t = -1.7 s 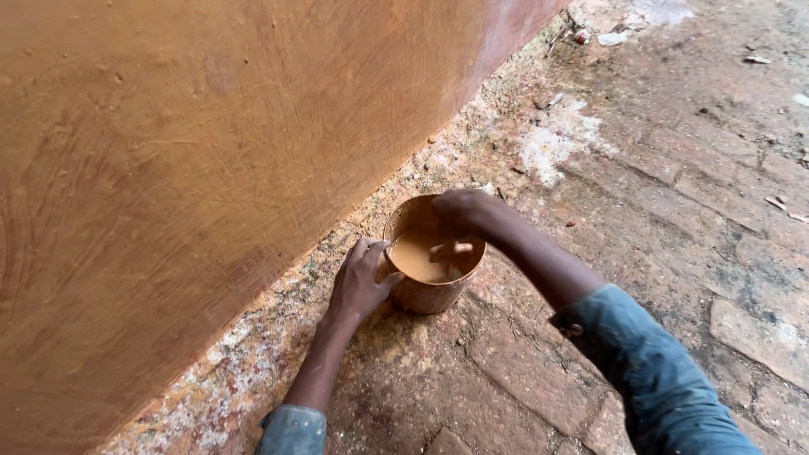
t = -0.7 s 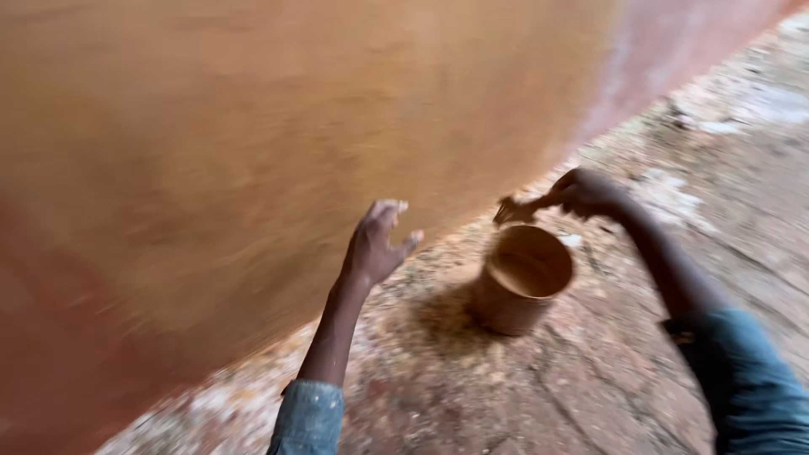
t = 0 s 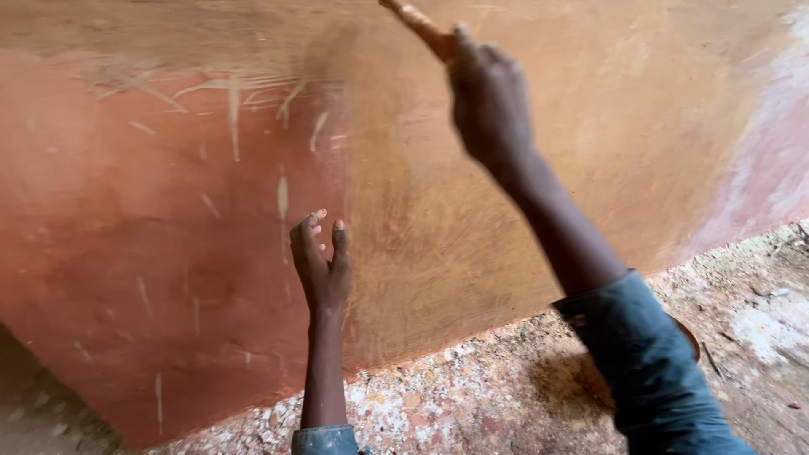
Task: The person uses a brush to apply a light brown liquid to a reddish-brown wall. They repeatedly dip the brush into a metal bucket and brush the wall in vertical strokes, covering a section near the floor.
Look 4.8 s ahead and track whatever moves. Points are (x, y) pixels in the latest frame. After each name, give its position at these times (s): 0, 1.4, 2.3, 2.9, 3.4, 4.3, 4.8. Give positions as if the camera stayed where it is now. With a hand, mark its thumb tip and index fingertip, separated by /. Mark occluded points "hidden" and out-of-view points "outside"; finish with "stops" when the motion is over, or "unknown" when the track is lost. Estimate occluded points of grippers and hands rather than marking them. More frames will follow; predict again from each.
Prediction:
wooden-handled paint brush: (420, 24) hidden (392, 368) (474, 353) (413, 409) (474, 340) (393, 406)
left hand: (340, 226)/(324, 215) (306, 242)/(283, 233) (315, 260)/(308, 256) (458, 285)/(461, 283) (403, 330)/(400, 326) (383, 387)/(362, 373) (385, 377)/(367, 358)

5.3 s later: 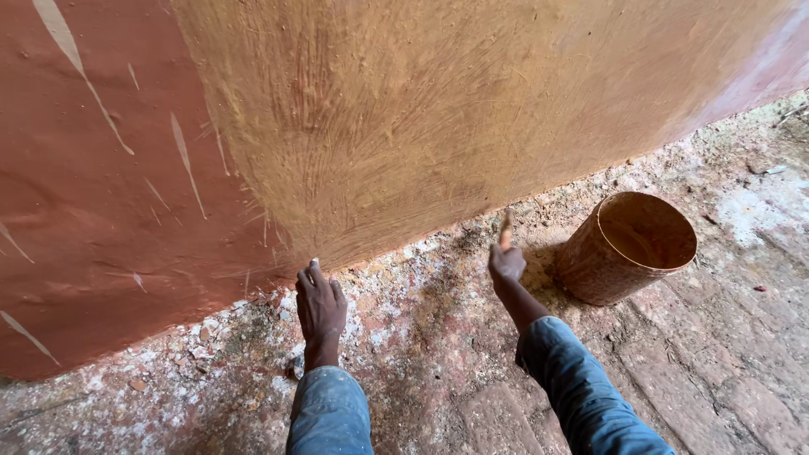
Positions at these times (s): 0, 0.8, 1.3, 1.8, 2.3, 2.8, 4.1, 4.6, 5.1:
wooden-handled paint brush: (506, 231) (312, 313) (351, 274) (264, 120) (326, 302) (254, 148) (379, 250) (390, 243) (336, 259)
left hand: (333, 279)/(314, 262) (240, 258)/(231, 256) (243, 235)/(227, 225) (196, 245)/(177, 235) (226, 248)/(212, 239) (201, 234)/(215, 233) (266, 279)/(263, 269) (255, 264)/(258, 275) (278, 227)/(279, 244)
right hand: (492, 247)/(496, 258) (336, 327)/(346, 319) (346, 277)/(352, 277) (291, 179)/(286, 188) (323, 301)/(338, 323) (283, 198)/(283, 217) (388, 263)/(387, 281) (390, 264)/(394, 263) (353, 275)/(359, 284)

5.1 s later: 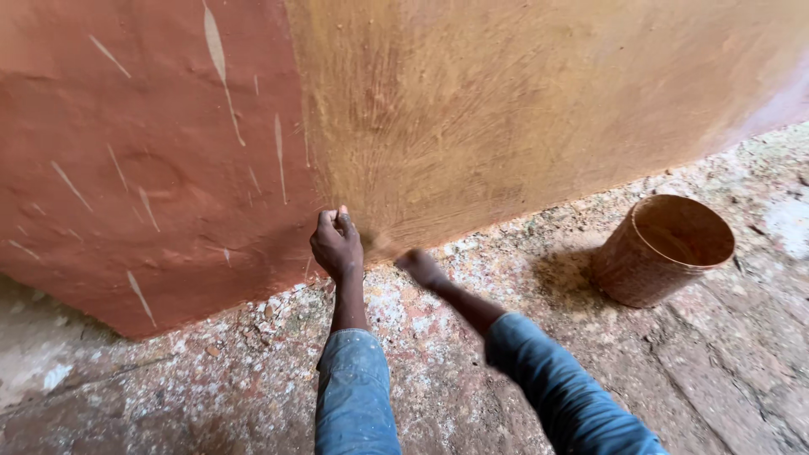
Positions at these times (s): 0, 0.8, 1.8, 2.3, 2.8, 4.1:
wooden-handled paint brush: (383, 245) (385, 237) (525, 205) (539, 202) (706, 243) (663, 240)
left hand: (344, 207)/(344, 222) (366, 175)/(363, 181) (492, 135)/(491, 139) (626, 75)/(623, 79) (685, 234)/(656, 194) (649, 167)/(619, 142)
right hand: (398, 260)/(403, 269) (402, 255)/(398, 246) (523, 229)/(525, 239) (557, 224)/(550, 230) (736, 241)/(748, 254) (689, 220)/(689, 227)

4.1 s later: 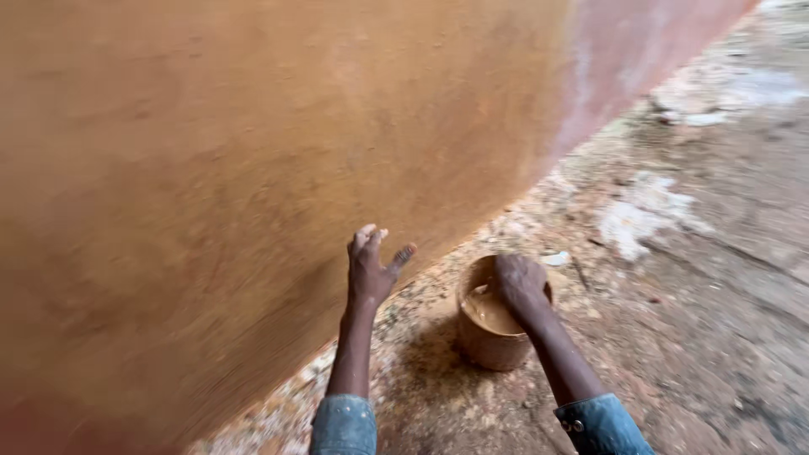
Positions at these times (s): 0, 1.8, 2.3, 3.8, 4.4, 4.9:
wooden-handled paint brush: (488, 292) hidden outside outside outside (163, 371)
left hand: (414, 250)/(384, 230) outside outside outside outside outside
right hand: (501, 264)/(506, 270) outside outside outside/(133, 434) outside (171, 371)/(190, 380)

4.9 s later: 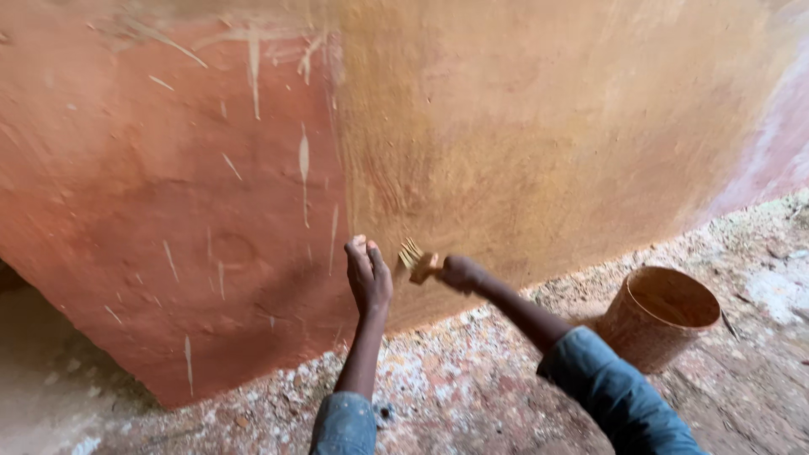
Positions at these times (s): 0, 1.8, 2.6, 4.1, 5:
wooden-handled paint brush: (426, 267) (377, 217) (398, 364) (455, 351) (609, 277)
left hand: (370, 242)/(363, 238) (331, 274)/(320, 268) (342, 288)/(344, 284) (358, 293)/(363, 288) (545, 432)/(544, 424)
right hand: (433, 268)/(440, 280) (387, 230)/(386, 244) (404, 368)/(417, 391) (427, 340)/(427, 353) (615, 289)/(624, 278)

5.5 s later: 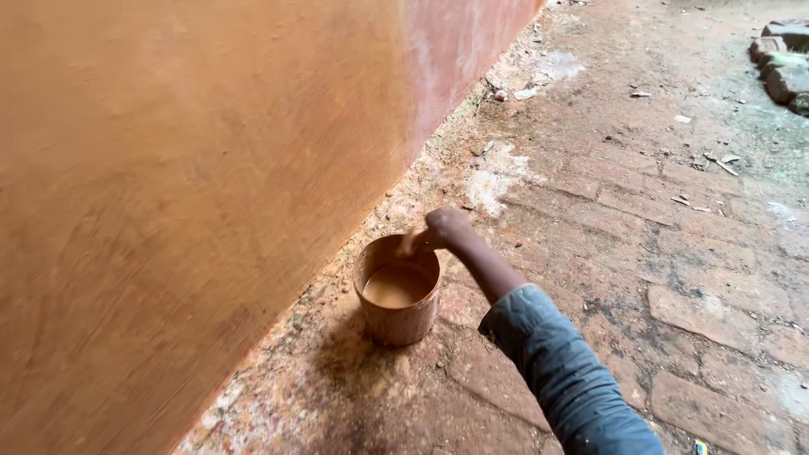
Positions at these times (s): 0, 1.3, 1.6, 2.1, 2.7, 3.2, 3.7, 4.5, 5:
wooden-handled paint brush: (412, 241) (270, 231) outside hidden outside hidden outside outside outside
left hand: (421, 377)/(419, 370) outside unknown
right hand: (413, 244)/(440, 241) (274, 240)/(335, 227) outside outside outside unknown

